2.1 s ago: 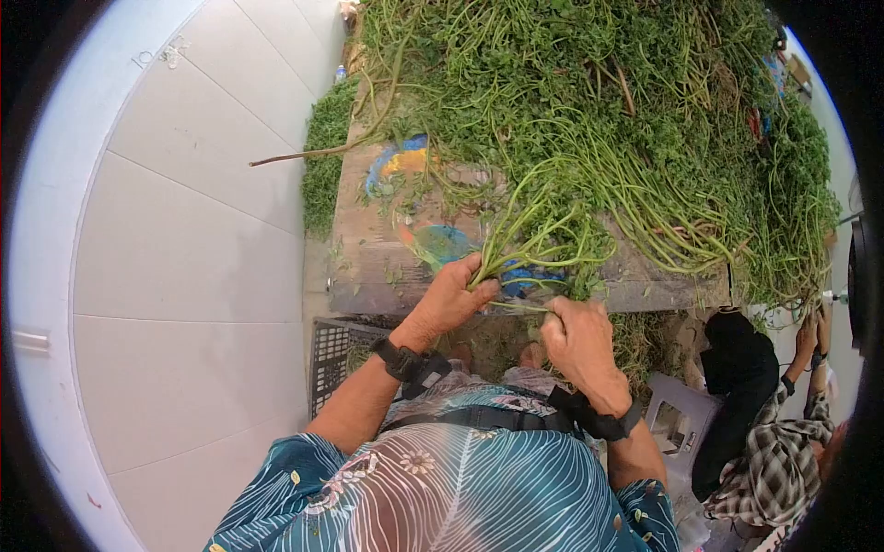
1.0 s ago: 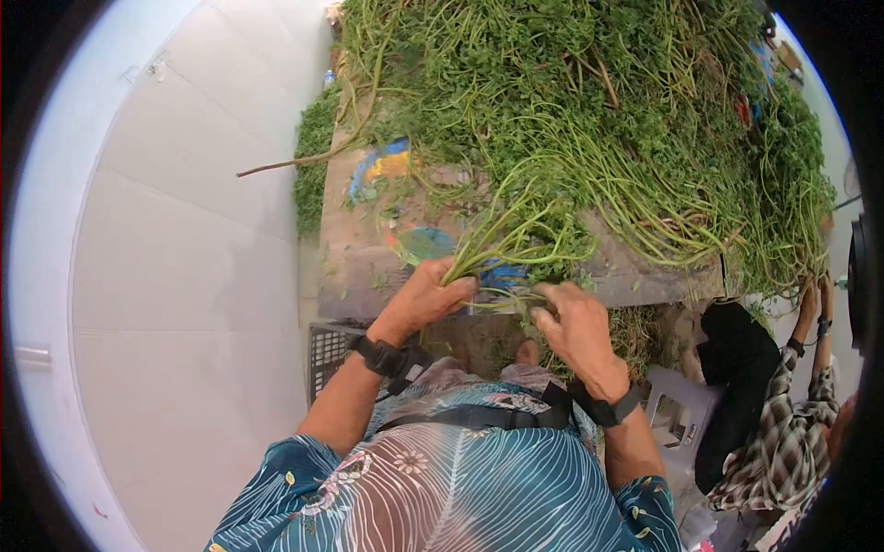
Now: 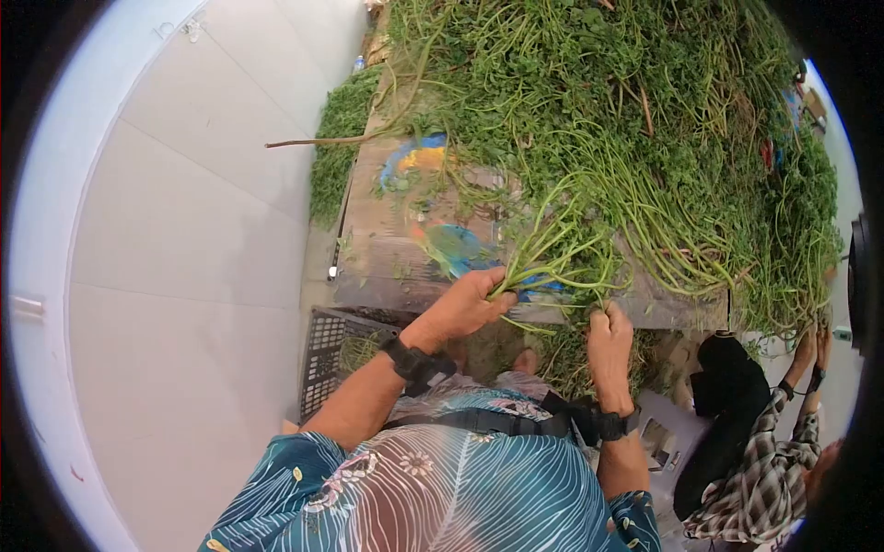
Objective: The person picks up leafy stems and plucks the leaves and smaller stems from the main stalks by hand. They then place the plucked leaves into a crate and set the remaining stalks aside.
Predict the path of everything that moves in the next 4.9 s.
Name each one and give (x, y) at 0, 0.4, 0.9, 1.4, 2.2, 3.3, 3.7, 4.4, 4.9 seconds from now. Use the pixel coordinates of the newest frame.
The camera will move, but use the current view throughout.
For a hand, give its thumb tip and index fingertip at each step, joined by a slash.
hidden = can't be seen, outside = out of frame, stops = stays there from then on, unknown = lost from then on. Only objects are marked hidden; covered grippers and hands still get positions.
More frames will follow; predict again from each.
bunch of leafy green stems: (546, 255) (550, 255) (557, 263) (553, 257) (563, 250) (518, 242) stops
left hand: (514, 299)/(517, 291) (521, 302)/(524, 285) (521, 316)/(516, 304) (519, 302)/(515, 295) (500, 292)/(499, 279) (465, 277)/(452, 272) stops
right hand: (595, 313)/(591, 311) (633, 311)/(631, 307) (567, 270)/(566, 251) (690, 251)/(677, 261) (629, 296)/(621, 275) (601, 276)/(601, 259) (605, 283)/(605, 271) (604, 281)/(600, 268) (604, 276)/(596, 277)

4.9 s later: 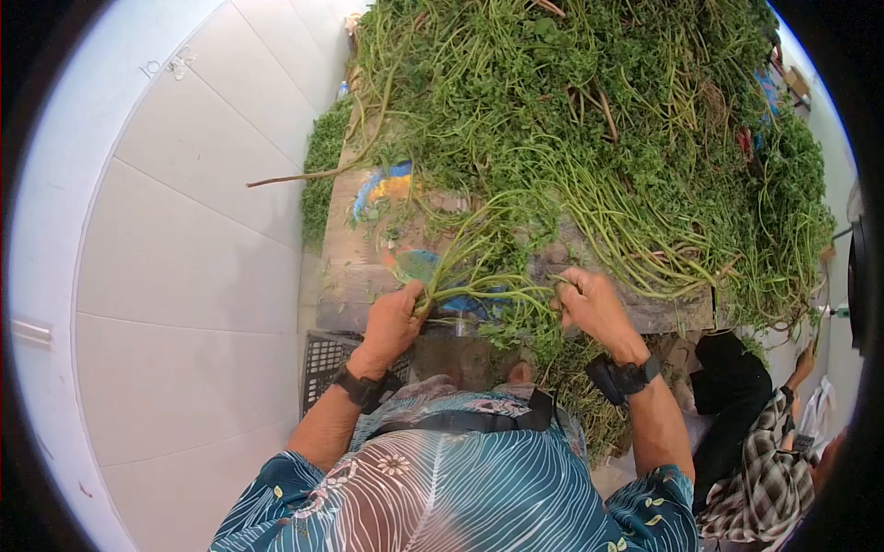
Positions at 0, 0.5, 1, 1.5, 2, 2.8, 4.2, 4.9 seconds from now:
bunch of leafy green stems: (472, 265) (473, 263) (471, 264) (467, 255) (476, 250) (479, 245) (457, 252) (461, 250)
handful of plucked leaves: hidden hidden hidden hidden hidden (643, 292) (573, 339) (568, 299)
left hand: (430, 302)/(419, 297) (430, 300)/(419, 296) (431, 301)/(419, 296) (415, 283)/(411, 272) (414, 277)/(415, 261) (425, 289)/(422, 257) (535, 274)/(542, 265) (529, 264)/(530, 259)
right hand: (566, 287)/(560, 289) (561, 282)/(558, 274) (567, 300)/(564, 289) (579, 302)/(574, 288) (587, 280)/(584, 270) (658, 271)/(649, 266) (566, 300)/(564, 300) (580, 256)/(567, 260)

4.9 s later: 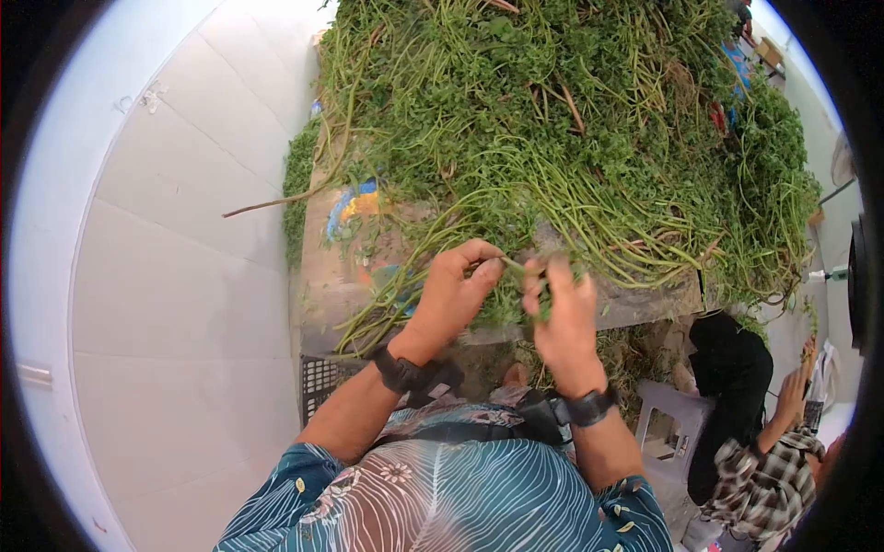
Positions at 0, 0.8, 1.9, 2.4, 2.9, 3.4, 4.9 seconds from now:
handful of plucked leaves: (541, 301) (503, 287) (583, 277) (532, 285) (509, 293) (588, 272) (571, 294)
left hand: (499, 269)/(499, 264) (484, 259)/(486, 245) (439, 283)/(439, 277) (425, 278)/(430, 275) stops
right hand: (548, 256)/(537, 261) (493, 298)/(498, 283) (591, 248)/(583, 245) (517, 280)/(525, 287) (514, 302)/(523, 296) (592, 244)/(587, 250) (572, 261)/(572, 266)

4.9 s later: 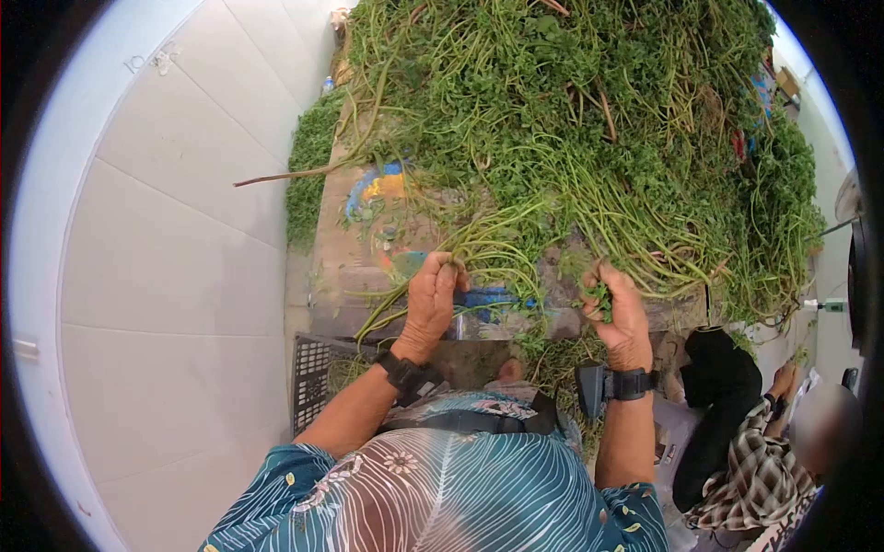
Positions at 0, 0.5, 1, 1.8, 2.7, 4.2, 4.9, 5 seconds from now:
bunch of leafy green stems: (470, 248) (471, 248) (474, 249) (478, 253) (437, 264) (437, 264) (457, 252) (460, 254)
handful of plucked leaves: (598, 298) (577, 317) (548, 295) (640, 336) (458, 288) (267, 302) hidden hidden
left hand: (453, 264)/(460, 265) (452, 265)/(459, 267) (458, 267)/(462, 267) (467, 275)/(467, 267) (428, 252)/(478, 250) (234, 314)/(251, 303) (458, 311)/(459, 286) (460, 303)/(456, 283)
right hand: (604, 266)/(601, 271) (572, 292)/(570, 294) (546, 305)/(562, 292) (655, 309)/(648, 294) (436, 288)/(440, 260) (327, 358)/(324, 341) (490, 365)/(480, 358) (492, 361)/(482, 353)

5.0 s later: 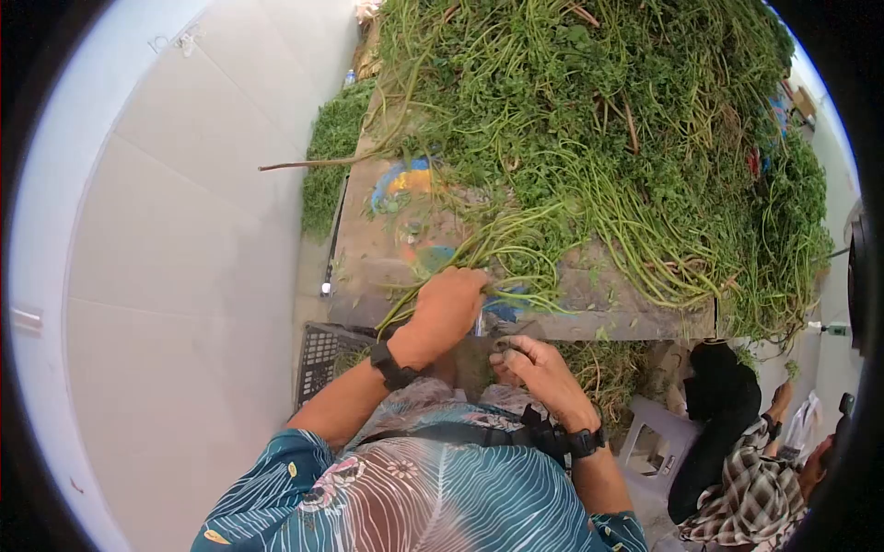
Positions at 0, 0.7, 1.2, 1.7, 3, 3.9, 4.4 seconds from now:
bunch of leafy green stems: (483, 251) (497, 257) (458, 259) (479, 254) (461, 232) (472, 241) (470, 243)
left hand: (482, 298)/(479, 279) (495, 306)/(502, 305) (416, 259)/(420, 258) (436, 274)/(451, 274) (424, 247)/(443, 250) (457, 292)/(460, 297) (456, 291)/(468, 298)
right hand: (510, 355)/(499, 347) (499, 289)/(492, 275) (492, 274)/(482, 270) (472, 281)/(474, 290) (457, 321)/(453, 306) (502, 296)/(495, 282) (541, 269)/(534, 263)

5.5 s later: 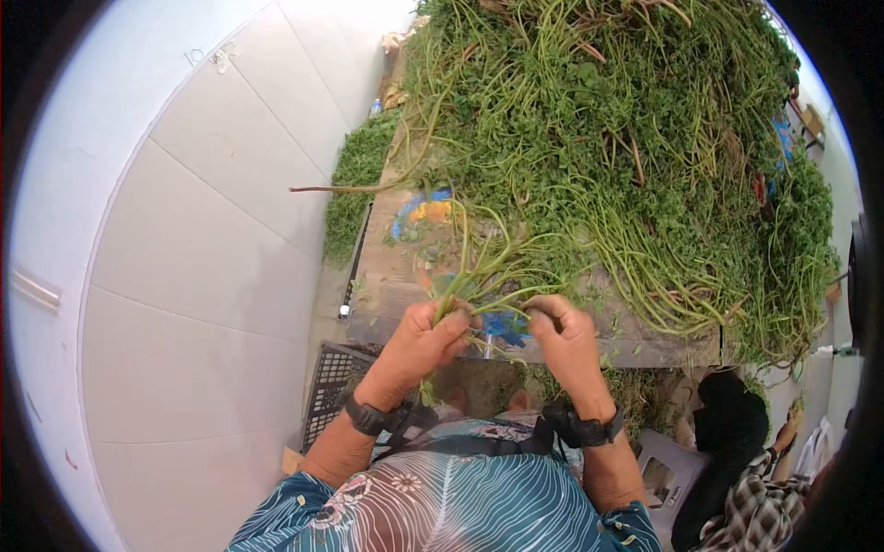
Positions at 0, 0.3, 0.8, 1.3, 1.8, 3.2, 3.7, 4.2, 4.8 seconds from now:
bunch of leafy green stems: (483, 276) (493, 283) (470, 276) (472, 280) (482, 287) (414, 309) (432, 304) (461, 290) (487, 280)
small handful of plucked leaves: hidden hidden (629, 330) (588, 317) (578, 320) (553, 351) hidden hidden hidden
left hand: (469, 314)/(474, 327) (477, 320)/(484, 332) (446, 307)/(454, 316) (443, 315)/(451, 323) (461, 328)/(465, 336) (376, 273)/(389, 276) (402, 273)/(415, 275) (433, 290)/(442, 298) (477, 329)/(480, 323)
right hand: (533, 318)/(529, 305) (542, 311)/(537, 306) (634, 300)/(633, 292) (572, 318)/(569, 296) (583, 298)/(578, 292) (548, 312)/(539, 308) (476, 343)/(471, 335) (534, 295)/(528, 295) (517, 298)/(510, 297)

